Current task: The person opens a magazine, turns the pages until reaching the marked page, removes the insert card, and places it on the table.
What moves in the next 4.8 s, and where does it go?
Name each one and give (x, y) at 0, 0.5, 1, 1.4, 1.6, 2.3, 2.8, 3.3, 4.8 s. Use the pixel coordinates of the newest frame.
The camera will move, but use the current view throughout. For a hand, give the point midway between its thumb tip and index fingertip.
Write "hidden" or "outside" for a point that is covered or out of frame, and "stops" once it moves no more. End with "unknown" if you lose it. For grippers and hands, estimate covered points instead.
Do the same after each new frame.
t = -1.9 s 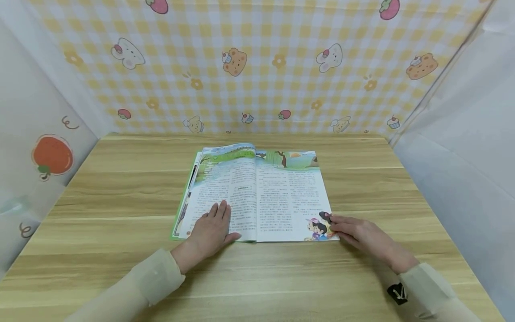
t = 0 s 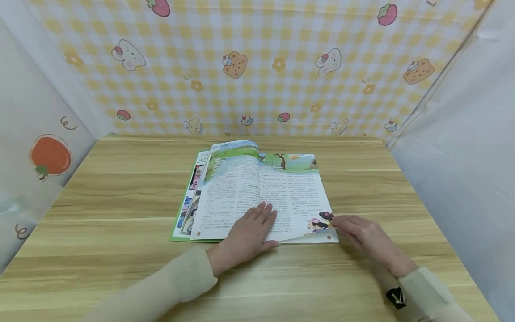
left hand: (274, 229) (293, 241) (307, 235) (312, 232) (313, 230) (310, 225) (310, 221) (312, 217) (295, 225)

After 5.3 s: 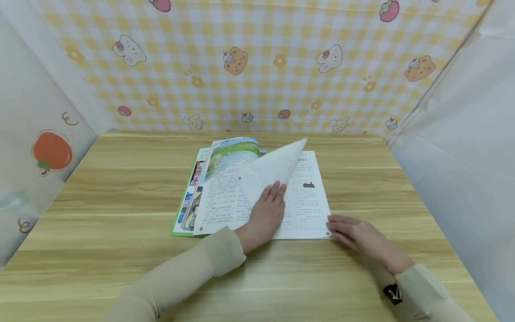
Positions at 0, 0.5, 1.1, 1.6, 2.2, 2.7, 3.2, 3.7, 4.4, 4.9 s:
left hand: (275, 206) (259, 202) (249, 204) (249, 204) (259, 206) (298, 224) (310, 221) (305, 210) (301, 206) (286, 214)
right hand: (329, 232) (329, 232) (330, 231) (332, 232) (335, 222) (335, 220) (336, 221) (337, 216) (323, 232) (322, 233)

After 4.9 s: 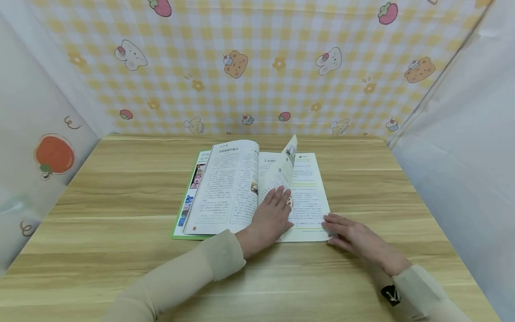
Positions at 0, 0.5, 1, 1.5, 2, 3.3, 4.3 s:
pink card with heart pattern: (289, 199) (289, 199) (289, 199) (289, 199) (289, 199) (253, 186) (255, 186)
left hand: (287, 216) (295, 224) (272, 218) (255, 211) unknown

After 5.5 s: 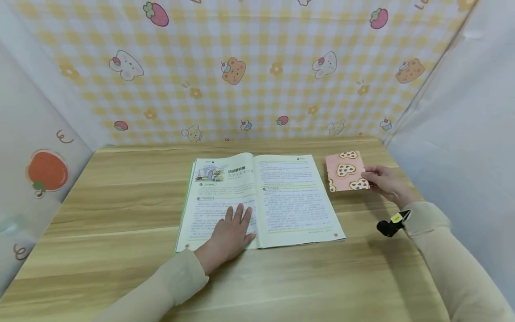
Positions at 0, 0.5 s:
pink card with heart pattern: (347, 171) (349, 182)
right hand: (359, 173) (363, 183)

